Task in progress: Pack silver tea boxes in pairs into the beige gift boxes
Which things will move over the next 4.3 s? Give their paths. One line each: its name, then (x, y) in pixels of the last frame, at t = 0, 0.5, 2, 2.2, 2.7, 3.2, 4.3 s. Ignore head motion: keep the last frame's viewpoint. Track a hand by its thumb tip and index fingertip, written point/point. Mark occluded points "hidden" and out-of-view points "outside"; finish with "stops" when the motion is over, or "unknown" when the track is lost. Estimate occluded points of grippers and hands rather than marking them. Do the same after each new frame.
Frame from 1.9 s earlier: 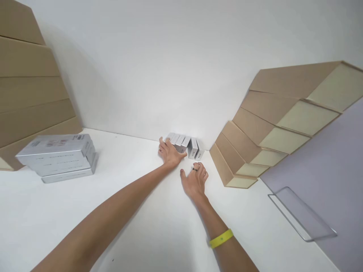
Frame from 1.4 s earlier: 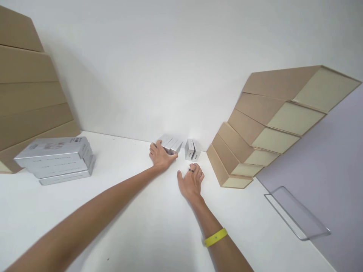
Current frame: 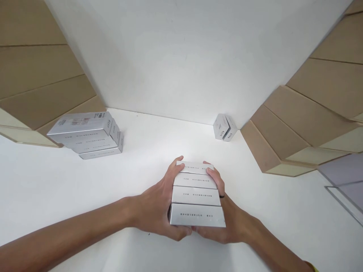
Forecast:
stack of four silver tea boxes: (196, 195) (197, 194) (198, 183) (196, 184) (204, 194) (204, 198) (194, 196)
left hand: (186, 233)/(190, 164) (185, 232)/(190, 168) (187, 224)/(183, 160) (186, 223)/(183, 161) (185, 230)/(183, 162) (184, 238)/(181, 160) (190, 233)/(190, 174)
right hand: (193, 227)/(210, 168) (196, 227)/(213, 173) (212, 212)/(219, 174) (205, 214)/(215, 174) (221, 227)/(217, 195) (222, 238)/(221, 202) (219, 221)/(211, 171)

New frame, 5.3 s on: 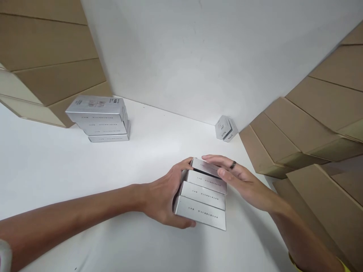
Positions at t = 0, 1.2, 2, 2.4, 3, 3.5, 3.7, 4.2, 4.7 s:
stack of four silver tea boxes: (203, 194) (206, 196) (205, 201) (205, 198) (205, 194) (203, 192) (195, 183) (194, 197) (192, 201)
left hand: (190, 229)/(203, 170) (189, 243)/(208, 212) (191, 237)/(208, 172) (195, 230)/(212, 174) (195, 235)/(204, 174) (171, 242)/(178, 162) (169, 242)/(174, 147) (182, 231)/(205, 184) (179, 249)/(187, 175)
right hand: (219, 172)/(208, 161) (224, 202)/(223, 161) (208, 243)/(218, 173) (205, 238)/(219, 176) (215, 240)/(223, 169) (220, 232)/(199, 156) (204, 227)/(209, 156) (189, 227)/(202, 173) (200, 268)/(195, 174)

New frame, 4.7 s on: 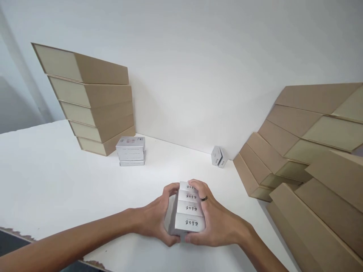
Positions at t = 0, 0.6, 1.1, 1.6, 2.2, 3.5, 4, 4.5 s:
stack of four silver tea boxes: (188, 209) (178, 187) (173, 136) (165, 141) (164, 144) stops
left hand: (177, 245)/(184, 187) (160, 198)/(179, 174) (169, 154)/(179, 141) (168, 135)/(165, 137) (166, 124)/(162, 118) (135, 146)/(130, 150) (136, 146)/(126, 155) (137, 154)/(131, 149)
right hand: (189, 246)/(188, 185) (187, 216)/(202, 180) (191, 208)/(202, 185) (197, 210)/(204, 189) (197, 216)/(203, 194) (180, 257)/(178, 233) (180, 214)/(182, 207) (188, 177)/(183, 177)

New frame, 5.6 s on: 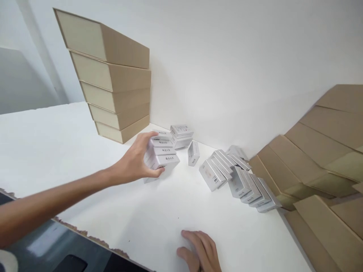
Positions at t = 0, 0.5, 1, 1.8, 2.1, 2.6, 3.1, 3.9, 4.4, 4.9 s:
stack of four silver tea boxes: (162, 150) (151, 136) (147, 137) stops
pair of silver tea boxes: (238, 153) (238, 153) (238, 153) (238, 153) (238, 153) (238, 153) (238, 153) (238, 153) (235, 153) (286, 179)
short row of silver tea boxes: (254, 189) (254, 189) (254, 189) (251, 185) (255, 192) (253, 192) (262, 195) (253, 185) stops
left hand: (161, 169)/(157, 137) (151, 152)/(151, 132) (191, 192)/(195, 170) (233, 180)/(225, 157) (238, 175)/(224, 153) (254, 171)/(236, 149) (239, 166)/(235, 160) (200, 146)/(195, 137) (192, 147)/(192, 139) unknown

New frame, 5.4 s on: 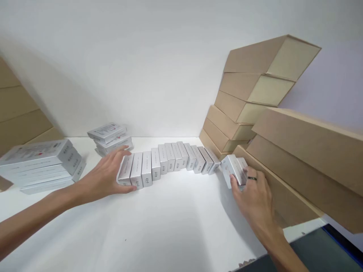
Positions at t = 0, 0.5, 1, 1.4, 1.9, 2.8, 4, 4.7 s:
stack of four silver tea boxes: (110, 139) (110, 139) (110, 139) (110, 139) (110, 139) (110, 139) (106, 137) (93, 158)
pair of silver tea boxes: (234, 171) (220, 165) (221, 167) (212, 161) (200, 154) (192, 137) (199, 138) (199, 138)
single silver tea box: (125, 170) (129, 176) (125, 175) (120, 169) (128, 158) (134, 140) stops
row of silver tea boxes: (159, 162) (160, 160) (159, 160) (155, 154) (158, 151) (158, 137) (155, 138) (155, 138)
short row of silver tea boxes: (202, 159) (201, 159) (200, 159) (193, 155) (187, 152) (181, 137) (185, 138) (185, 138)
left hand: (136, 184)/(132, 157) (151, 177)/(152, 154) (147, 174)/(142, 157) (143, 166)/(140, 155) (146, 163)/(144, 150) (154, 143)/(150, 131) (125, 150)/(105, 131) (117, 170)/(92, 149)
right hand: (233, 174)/(241, 169) (216, 165)/(223, 161) (218, 169)/(221, 164) (208, 161)/(213, 156) (194, 158)/(197, 147) (186, 141)/(189, 131) (176, 172)/(177, 165) (174, 174)/(176, 166)

